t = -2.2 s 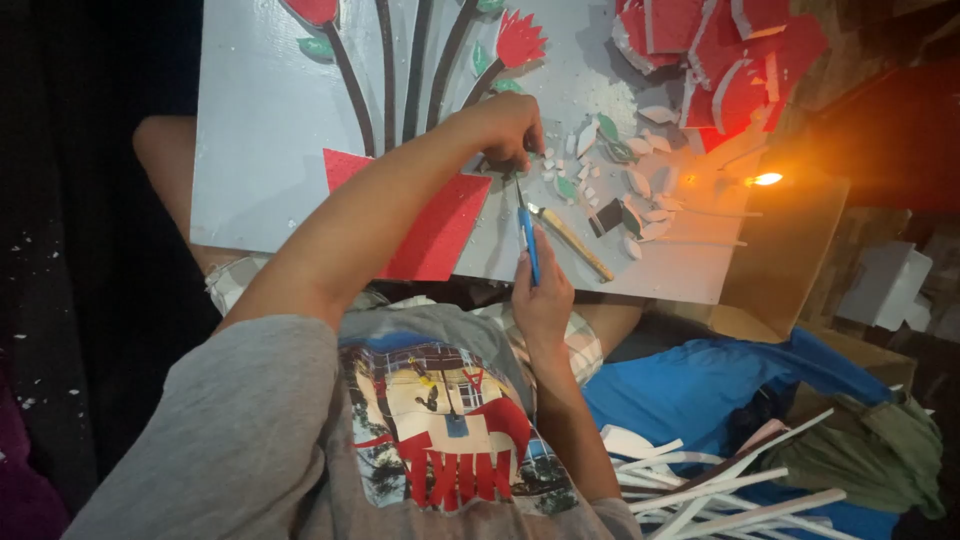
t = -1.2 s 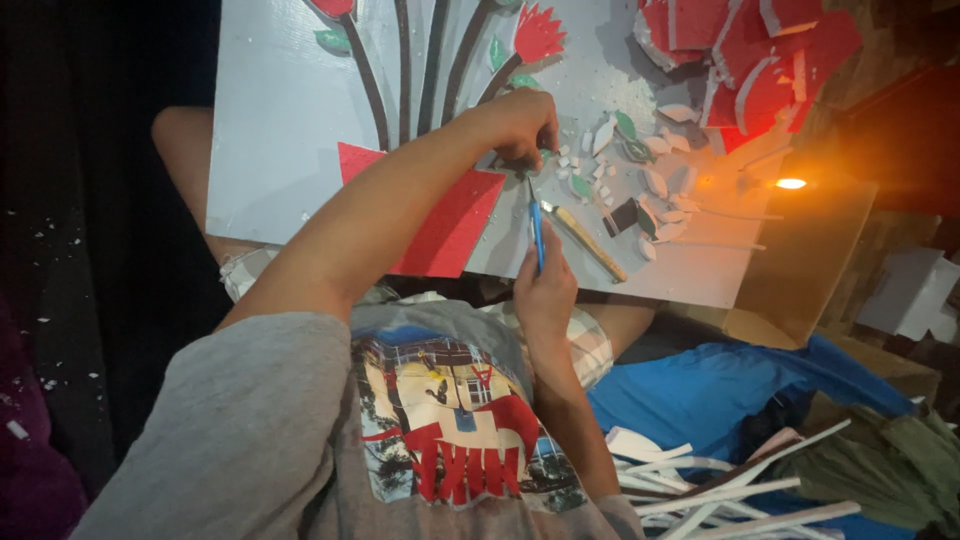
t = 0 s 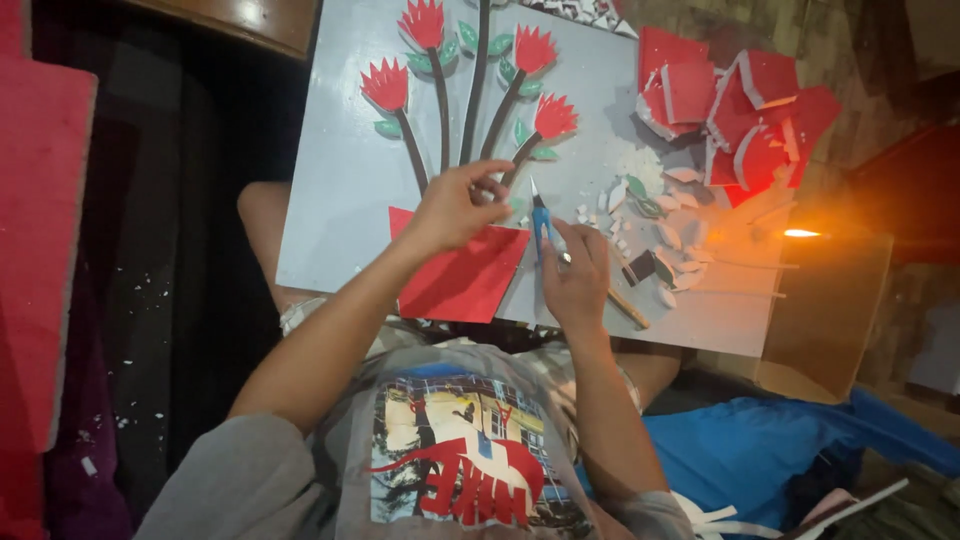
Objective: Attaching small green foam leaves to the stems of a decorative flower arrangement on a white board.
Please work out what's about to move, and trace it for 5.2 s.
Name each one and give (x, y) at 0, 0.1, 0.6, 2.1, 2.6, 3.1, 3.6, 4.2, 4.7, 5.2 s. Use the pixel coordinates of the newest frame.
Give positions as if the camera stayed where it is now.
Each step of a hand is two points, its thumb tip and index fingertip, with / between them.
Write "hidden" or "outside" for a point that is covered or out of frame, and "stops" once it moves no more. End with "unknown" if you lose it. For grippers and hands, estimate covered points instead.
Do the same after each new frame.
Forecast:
blue utility knife: (543, 224) (538, 214) (553, 259) (553, 259) (553, 259) (553, 259) (545, 253) (578, 243) (580, 243) (587, 240)
wooden-handled craft knife: (626, 306) (626, 306) (626, 306) (626, 306) (635, 294) (629, 306) (608, 280) (676, 286) (708, 250) (650, 174)
tiny white foam piece: (499, 179) (471, 176) (364, 168) hidden hidden hidden hidden hidden hidden hidden
left hand: (504, 220)/(514, 173) (505, 237)/(515, 177) (365, 172)/(364, 159) (405, 346)/(433, 342) unknown
right hand: (544, 242)/(548, 222) (516, 237)/(519, 221) (460, 130)/(456, 119) (637, 305)/(640, 295) (661, 327)/(662, 321) (632, 351)/(636, 337) (600, 303)/(608, 292) (649, 290)/(673, 285) (683, 260)/(696, 253) (647, 192)/(660, 166)

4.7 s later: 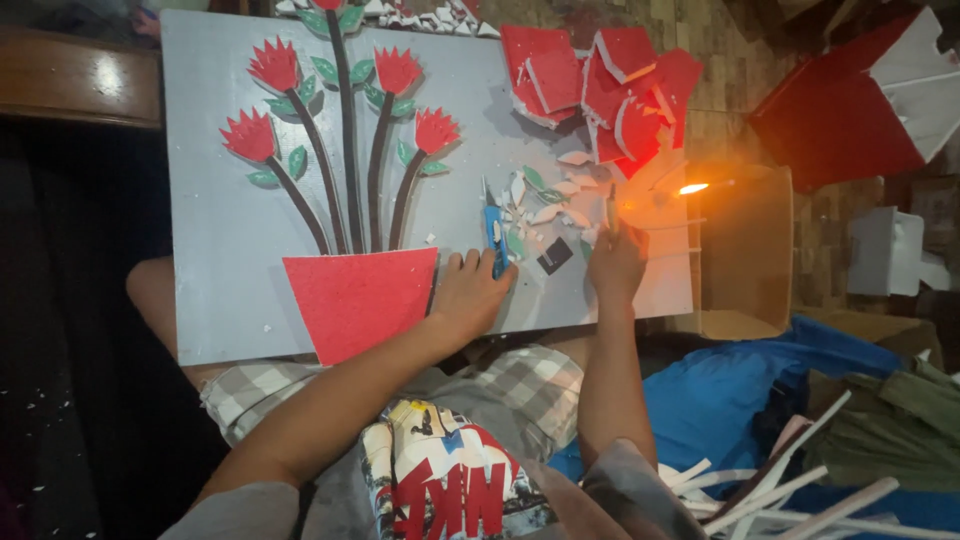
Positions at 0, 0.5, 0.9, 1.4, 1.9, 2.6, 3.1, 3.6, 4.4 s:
wooden-handled craft knife: (612, 213) (541, 156) (608, 191) (550, 157) (546, 193) (538, 254) (533, 206) (571, 185) (586, 215)
left hand: (497, 289)/(508, 270) (498, 294)/(510, 270) (498, 288)/(515, 263) (505, 295)/(518, 262) (314, 245)/(315, 222) (334, 242)/(333, 234) (363, 237)/(363, 230) (512, 296)/(523, 273) (518, 280)/(522, 271)
right hand: (600, 227)/(612, 217) (551, 171)/(556, 145) (610, 209)/(611, 195) (557, 175)/(557, 154) (547, 213)/(554, 189) (538, 274)/(543, 251) (521, 220)/(538, 199) (573, 211)/(576, 184) (587, 243)/(594, 212)

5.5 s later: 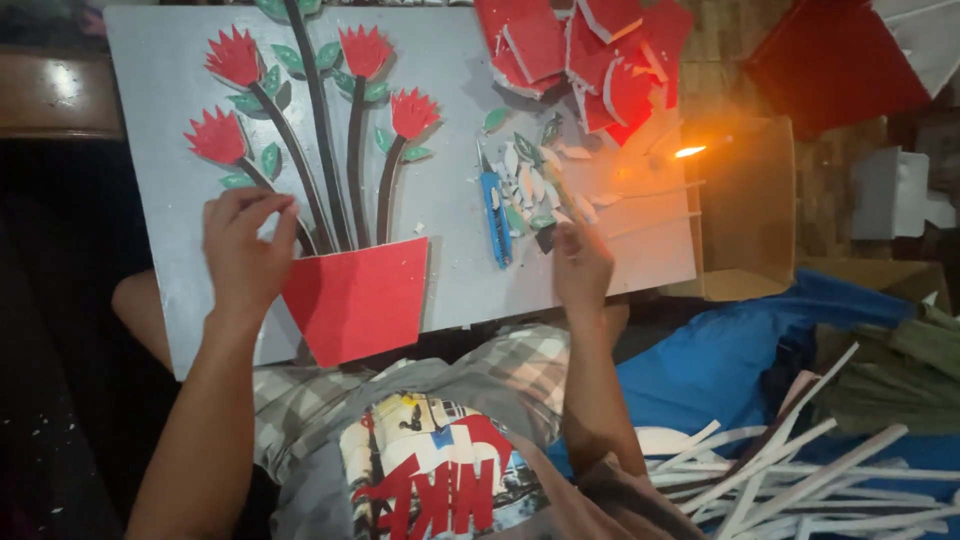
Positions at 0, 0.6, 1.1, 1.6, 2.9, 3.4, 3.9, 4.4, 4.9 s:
small green foam leaf: (384, 138) (384, 138) (386, 138) (388, 138) (377, 145) (416, 167) (419, 180) (416, 183) (385, 158)
short translucent glue stick: hidden hidden (640, 217) (693, 181) (689, 180) (498, 169) (450, 199) (448, 194) (472, 160)
left hand: (296, 203)/(293, 201) (379, 164)/(384, 141) (377, 151)/(384, 140) (384, 144)/(381, 129) (379, 157)/(362, 127) (416, 175)/(408, 148) (422, 186)/(414, 158) (417, 190)/(416, 164) (388, 165)/(385, 139)
right hand: (557, 237)/(562, 222) (558, 252)/(560, 241) (641, 236)/(633, 228) (688, 197)/(692, 196) (684, 189)/(688, 186) (516, 204)/(501, 193) (465, 208)/(455, 201) (462, 206)/(459, 198) (467, 185)/(463, 176)

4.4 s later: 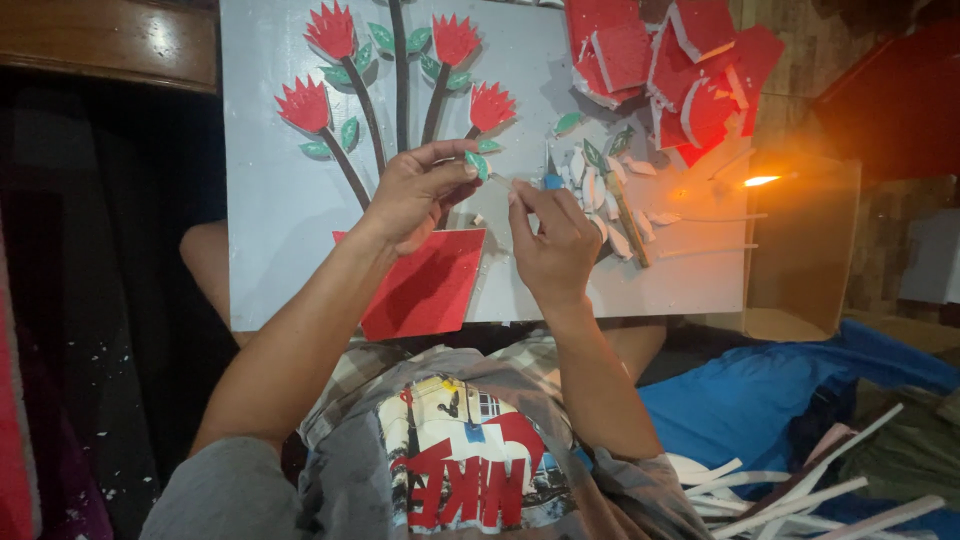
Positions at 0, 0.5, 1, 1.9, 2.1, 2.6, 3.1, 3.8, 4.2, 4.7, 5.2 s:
small green foam leaf: (477, 165) (445, 139) (459, 127) stops
small green foam leaf: (489, 145) (489, 145) (489, 145) hidden hidden hidden hidden (485, 146) (493, 146) (508, 209) (495, 233)
short translucent glue stick: (507, 180) (528, 152) (504, 154) (500, 153) (500, 153) (501, 152) (499, 152) (504, 150) (514, 145) (547, 214) (738, 201)
left hand: (475, 173)/(475, 148) (445, 147)/(446, 121) (446, 135)/(464, 118) (446, 135)/(464, 119) (445, 137)/(465, 118) (447, 136)/(463, 118) (447, 136)/(461, 118) (438, 128)/(460, 107) (447, 157)/(452, 141) (520, 220)/(504, 196) (500, 244)/(494, 232)
right hand: (519, 194)/(518, 185) (519, 177)/(516, 167) (483, 164)/(483, 153) (474, 164)/(480, 143) (473, 163)/(479, 143) (473, 164)/(479, 142) (473, 163)/(480, 141) (480, 168)/(489, 141) (493, 153)/(501, 148) (517, 218)/(522, 209) (728, 216)/(725, 209)

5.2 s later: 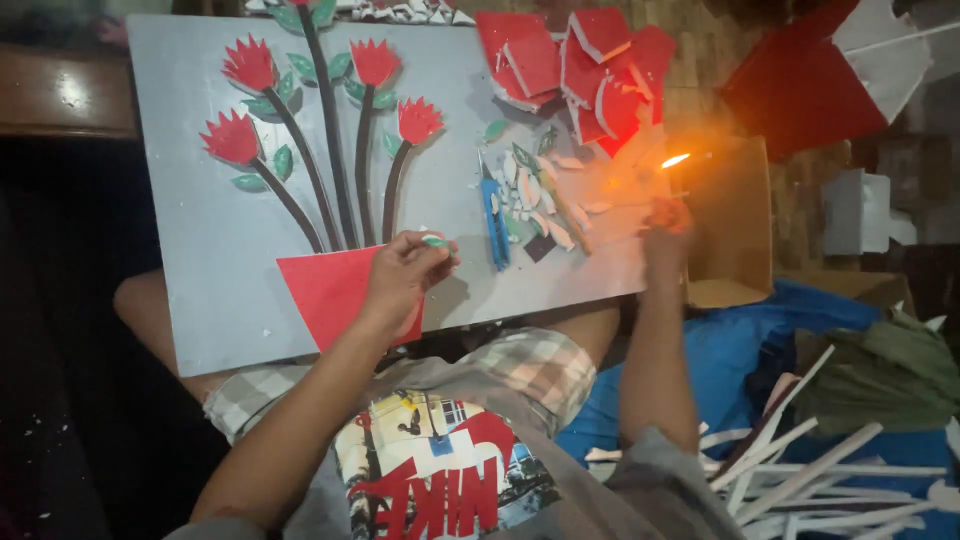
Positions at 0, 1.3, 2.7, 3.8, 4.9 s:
small green foam leaf: (434, 241) (431, 241) (431, 246) (439, 173) (423, 162)
short translucent glue stick: (669, 187) (666, 182) (459, 225) (431, 216) (431, 216)
left hand: (447, 252)/(440, 241) (432, 251)/(425, 236) (429, 257)/(427, 236) (413, 213)/(405, 206) (410, 182)/(396, 182)
right hand: (661, 203)/(659, 196) (665, 193)/(669, 187) (471, 228)/(476, 233) (451, 180)/(449, 165) (434, 166)/(427, 154)

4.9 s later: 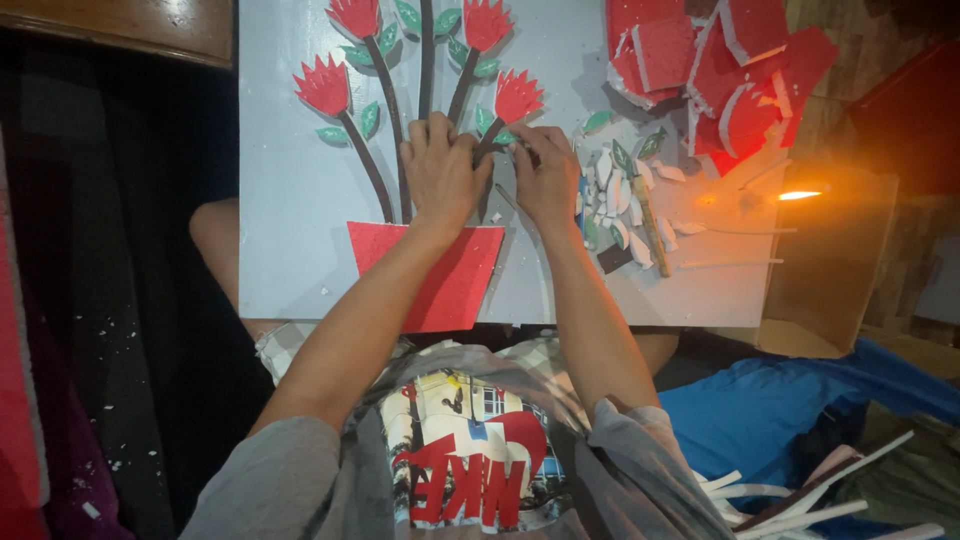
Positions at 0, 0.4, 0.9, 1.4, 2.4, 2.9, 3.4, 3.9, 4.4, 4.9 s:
short translucent glue stick: (506, 197) (506, 197) (506, 197) (506, 197) (506, 197) (506, 197) (506, 197) (506, 197) (499, 200) (741, 214)
left hand: (485, 156)/(472, 153) (484, 155)/(469, 156) (485, 151)/(470, 151) (487, 151)/(471, 153) (488, 146)/(472, 144) (488, 142)/(475, 147) (494, 142)/(474, 141) (441, 147)/(422, 141) (322, 160)/(304, 142) (339, 164)/(325, 145)
right hand: (514, 144)/(510, 129) (514, 145)/(510, 128) (504, 148)/(507, 128) (503, 146)/(508, 130) (506, 149)/(507, 131) (507, 147)/(508, 131) (508, 145)/(513, 123) (538, 156)/(537, 122) (508, 212)/(513, 205) (738, 205)/(739, 204)

